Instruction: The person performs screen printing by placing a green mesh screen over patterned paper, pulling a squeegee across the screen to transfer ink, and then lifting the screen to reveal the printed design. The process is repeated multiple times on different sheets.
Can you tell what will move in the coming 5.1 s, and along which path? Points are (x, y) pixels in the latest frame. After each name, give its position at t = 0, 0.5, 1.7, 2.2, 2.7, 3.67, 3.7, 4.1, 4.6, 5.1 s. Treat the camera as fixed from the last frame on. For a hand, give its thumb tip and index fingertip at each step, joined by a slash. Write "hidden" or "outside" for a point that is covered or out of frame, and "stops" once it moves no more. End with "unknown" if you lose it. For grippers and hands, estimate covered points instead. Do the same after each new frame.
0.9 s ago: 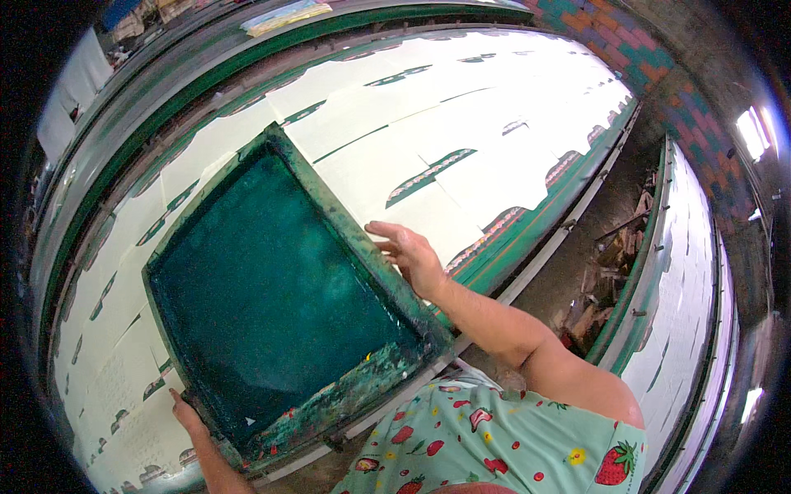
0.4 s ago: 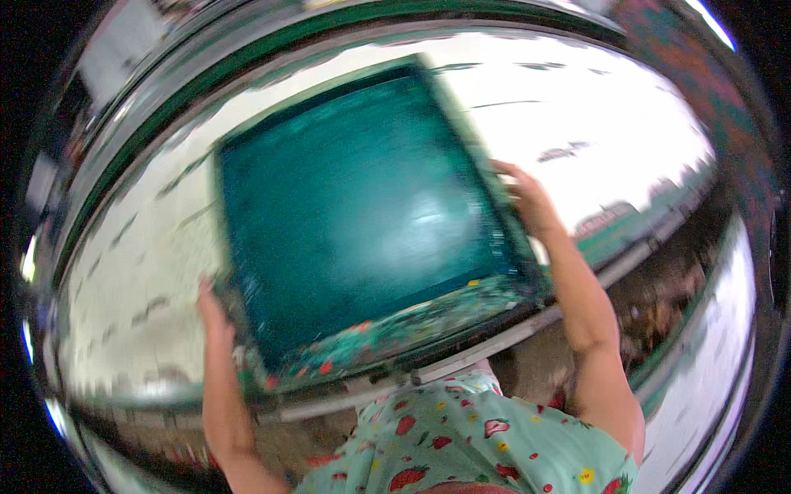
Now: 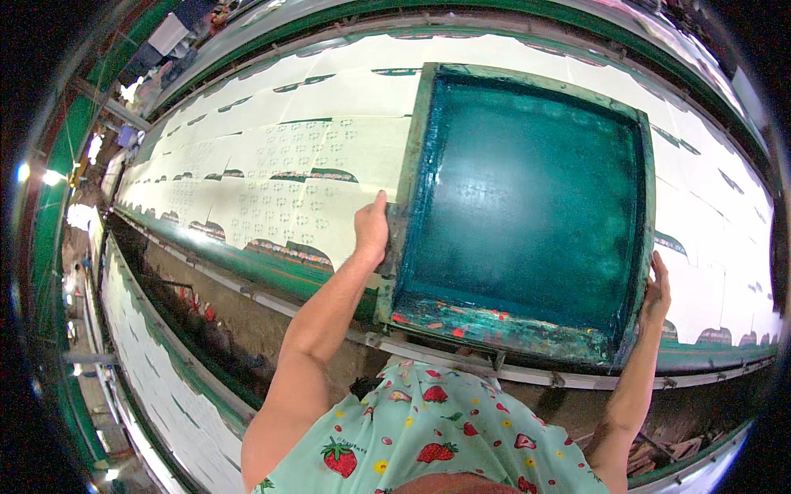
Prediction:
green mesh printing screen: (529, 212) (568, 227) (569, 242) (563, 241) (558, 245) (564, 238) (564, 236) (560, 236) (565, 244) (567, 245)
long paint-stained squeegee: (504, 331) (504, 331) (560, 328) (552, 335) (573, 217) (577, 146) (576, 145) (579, 150) (577, 238) (560, 322)
left hand: (381, 193)/(392, 211) (428, 214)/(432, 238) (456, 213)/(450, 229) (458, 214)/(452, 225) (451, 221)/(445, 228) (444, 232)/(437, 239) (444, 232)/(436, 239) (445, 228)/(437, 235) (451, 216)/(443, 228) (449, 214)/(441, 220)
right hand: (665, 271)/(655, 251) (681, 289)/(671, 270) (574, 338)/(564, 321) (564, 346)/(556, 323) (580, 227)/(569, 206) (586, 153)/(574, 138) (586, 153)/(574, 138) (589, 156)/(575, 146) (584, 244)/(573, 230) (569, 331)/(560, 315)

